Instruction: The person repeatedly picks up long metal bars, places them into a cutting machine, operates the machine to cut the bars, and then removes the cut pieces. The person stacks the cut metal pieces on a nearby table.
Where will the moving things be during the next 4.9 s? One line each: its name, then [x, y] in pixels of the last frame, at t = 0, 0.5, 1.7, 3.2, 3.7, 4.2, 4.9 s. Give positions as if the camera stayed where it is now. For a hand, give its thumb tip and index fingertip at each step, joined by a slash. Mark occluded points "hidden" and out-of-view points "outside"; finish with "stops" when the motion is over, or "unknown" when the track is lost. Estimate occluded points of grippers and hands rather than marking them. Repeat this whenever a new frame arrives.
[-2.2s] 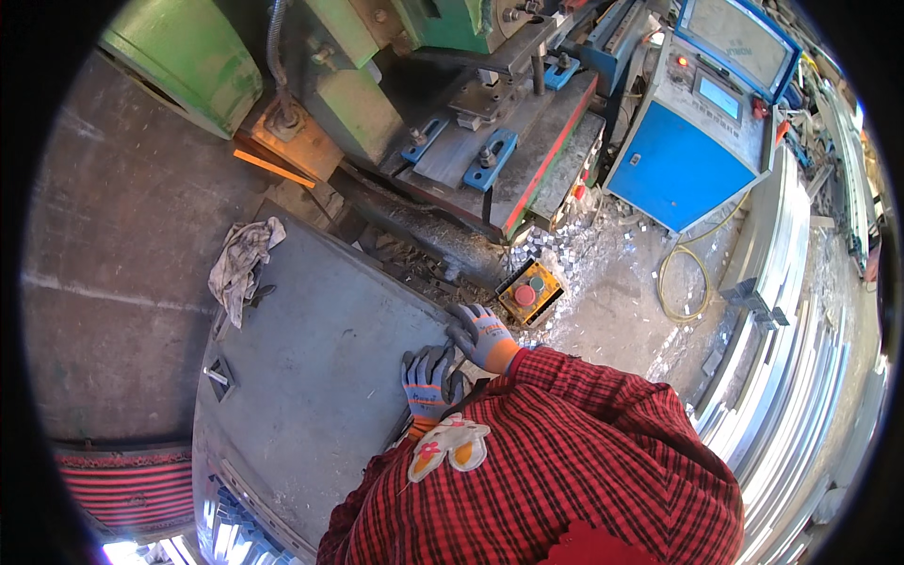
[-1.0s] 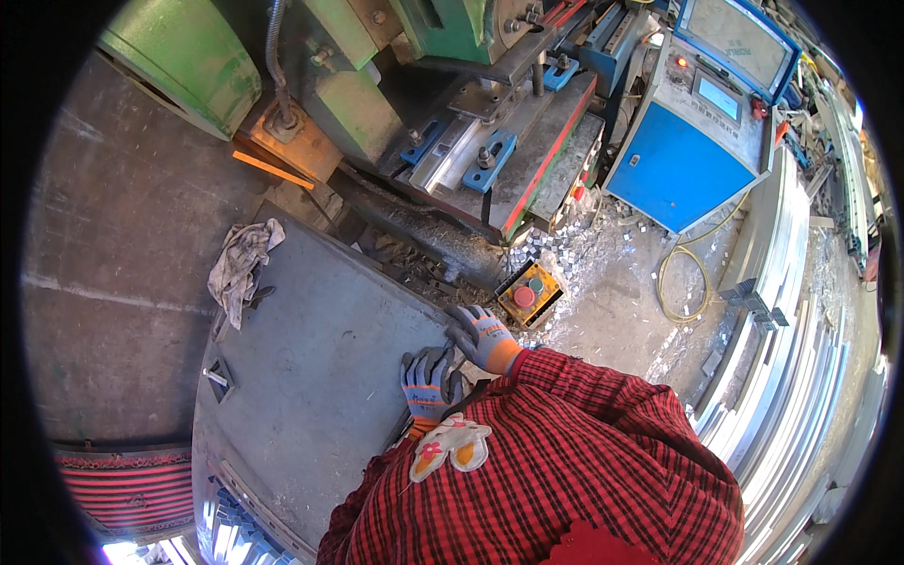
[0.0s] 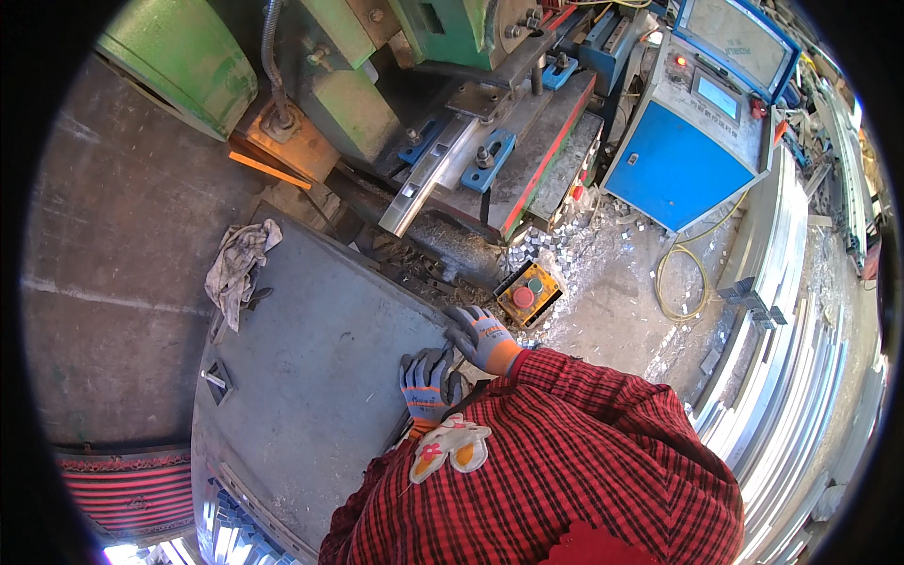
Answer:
aluminium square tube with punched holes: [431, 169] [431, 169] [386, 203] [245, 465] [252, 526] [257, 520] [272, 540]
aluminium square tube with punched holes: hidden hidden hidden [252, 534] [252, 534] [250, 529] [269, 546]
right hand: [451, 336]/[448, 308] [450, 337]/[448, 309] [419, 320]/[425, 288] [463, 262]/[476, 240] [468, 241]/[482, 222] [493, 231]/[487, 217] [483, 220]/[485, 216]

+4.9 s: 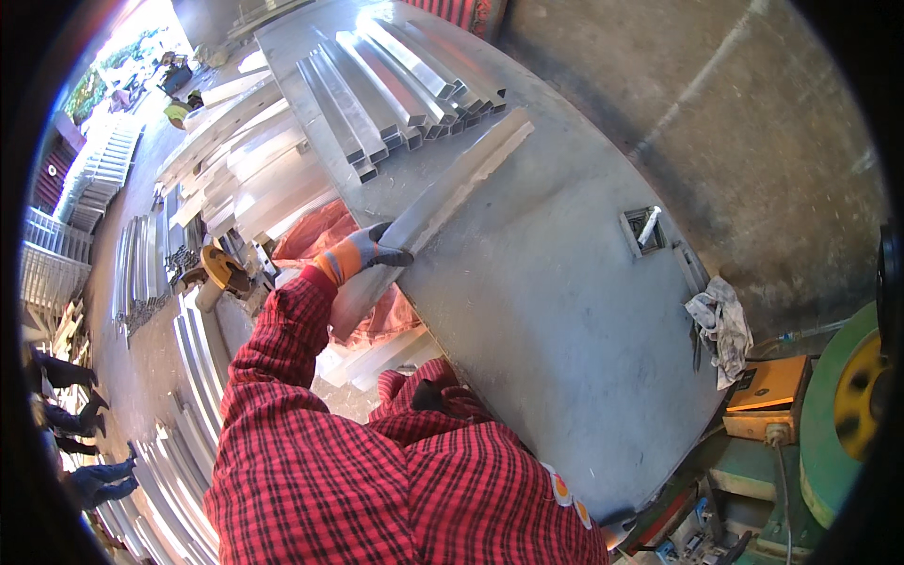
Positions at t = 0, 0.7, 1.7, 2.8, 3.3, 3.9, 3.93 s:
aluminium square tube with punched holes: [436, 210] [283, 308] [354, 288] [356, 278] hidden hidden hidden
aluminium square tube with punched holes: [428, 199] [260, 334] [334, 280] [351, 268] hidden hidden hidden
aluminium square tube: [333, 120] [333, 120] [333, 120] [333, 120] [331, 117] [294, 113] [298, 112]
left hand: [409, 262]/[407, 232] [307, 400]/[295, 369] [331, 341]/[316, 310] [375, 312]/[365, 312] [375, 149]/[342, 150] [317, 139]/[325, 143] [323, 141]/[330, 143]
right hand: [632, 517]/[630, 513] [572, 378]/[575, 362] [472, 330]/[471, 308] [477, 345]/[484, 329] [464, 342]/[467, 320] stops

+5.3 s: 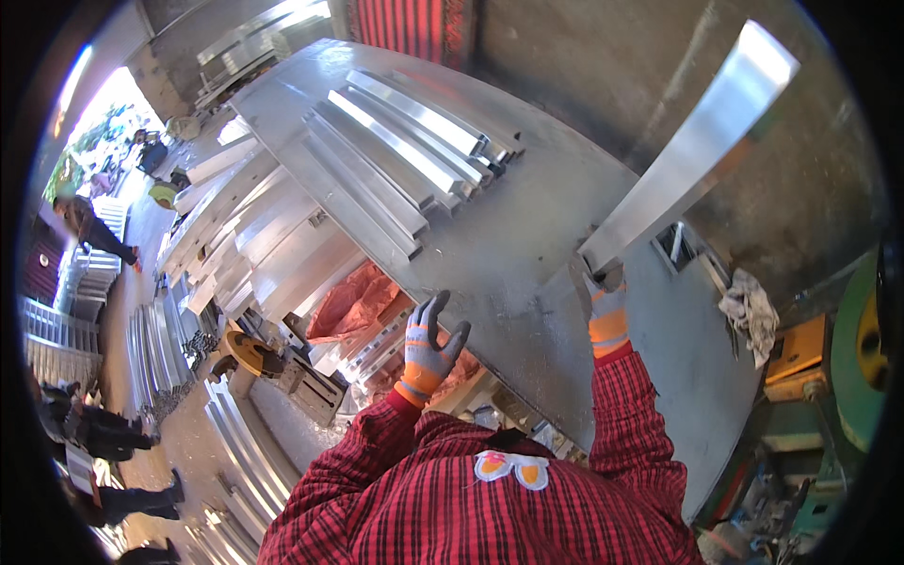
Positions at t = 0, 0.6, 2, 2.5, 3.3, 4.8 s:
aluminium square tube: [689, 158] [622, 378] [744, 481] [741, 473] [744, 478] [756, 478]
left hand: [468, 332]/[447, 295] [521, 366]/[530, 328] [702, 453]/[718, 435] [688, 444]/[706, 423] [709, 446]/[723, 434] [735, 453]/[749, 433]
right hand: [590, 265]/[597, 242] [564, 405]/[552, 401] [707, 468]/[730, 448] [710, 468]/[727, 452] [675, 488]/[700, 477] [688, 467]/[693, 459]

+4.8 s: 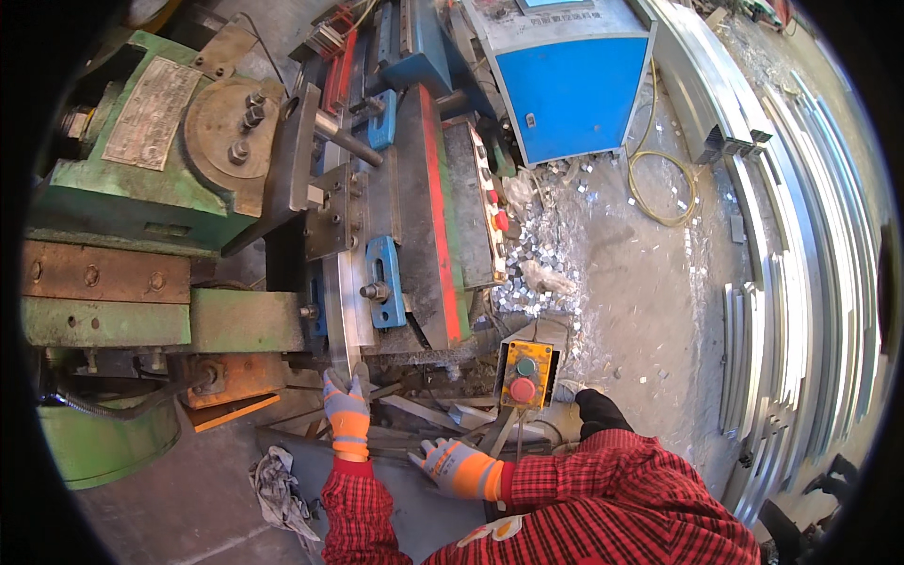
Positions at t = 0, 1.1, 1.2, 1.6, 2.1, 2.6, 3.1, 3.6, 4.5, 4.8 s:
aluminium square tube: [339, 275] [328, 334] stops
left hand: [357, 370]/[325, 365] [517, 521]/[492, 502] [526, 520]/[506, 500] [526, 515]/[508, 496] [527, 511]/[511, 492] [526, 510]/[510, 491] [526, 511]/[510, 493] [522, 513]/[507, 496] stops
right hand: [431, 477]/[419, 454] [546, 331]/[547, 310] [540, 327]/[545, 306] [540, 322]/[547, 301] [457, 426]/[452, 409] [470, 402]/[460, 390] [543, 317]/[546, 298] [544, 318]/[551, 295] [466, 406]/[465, 398] [468, 406]/[465, 398]

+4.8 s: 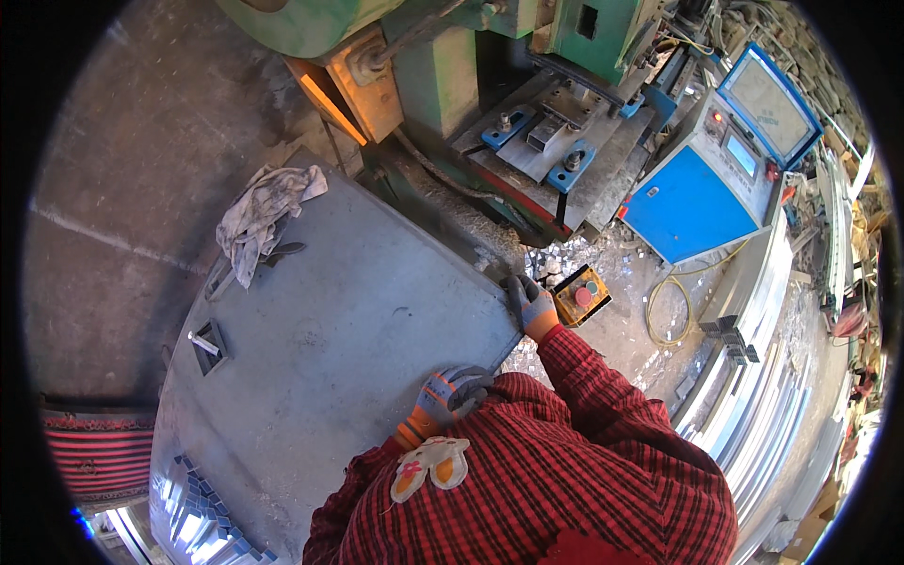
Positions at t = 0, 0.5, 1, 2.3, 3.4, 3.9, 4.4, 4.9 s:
aluminium square tube: [544, 133] [544, 133] [544, 133] [544, 133] [544, 133] [523, 153] [485, 188] [281, 404]
left hand: [479, 398]/[487, 379] [477, 397]/[487, 379] [476, 398]/[487, 379] [478, 397]/[487, 381] [474, 366]/[475, 342] [487, 216]/[466, 173] [441, 279]/[417, 244] [320, 447]/[294, 424]
right hand: [511, 286]/[507, 281] [511, 285]/[509, 281] [512, 285]/[508, 281] [512, 287]/[508, 283] [498, 294]/[506, 273] [479, 316]/[486, 280] [490, 300]/[500, 276] [515, 270]/[527, 257]

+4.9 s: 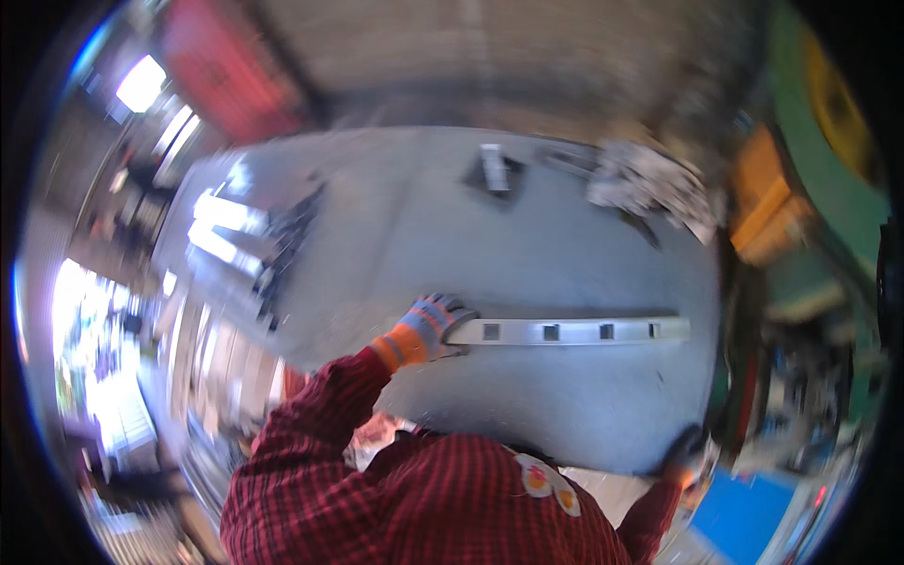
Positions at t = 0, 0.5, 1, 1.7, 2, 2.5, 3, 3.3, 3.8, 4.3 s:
aluminium square tube: [568, 332] [326, 278] [257, 303] stops
aluminium square tube: hidden [230, 278] [230, 278] [217, 302] [190, 291] [192, 251] [238, 194] [232, 205] [356, 299] [397, 260]
left hand: [466, 353]/[471, 313] [364, 360]/[336, 338] [290, 300]/[252, 301] [247, 312]/[249, 305] [263, 324]/[246, 308] [262, 287]/[255, 278] [309, 290]/[291, 280] [328, 301]/[313, 292] [354, 375]/[325, 353] [369, 361]/[344, 332]
right hand: [695, 428]/[702, 428] [714, 415]/[717, 414] [667, 368]/[675, 368] [626, 332]/[637, 331] [624, 329]/[636, 327] [637, 337]/[650, 335] [622, 325]/[637, 320] [606, 316]/[622, 309] [702, 384]/[711, 382] [705, 418]/[711, 415]

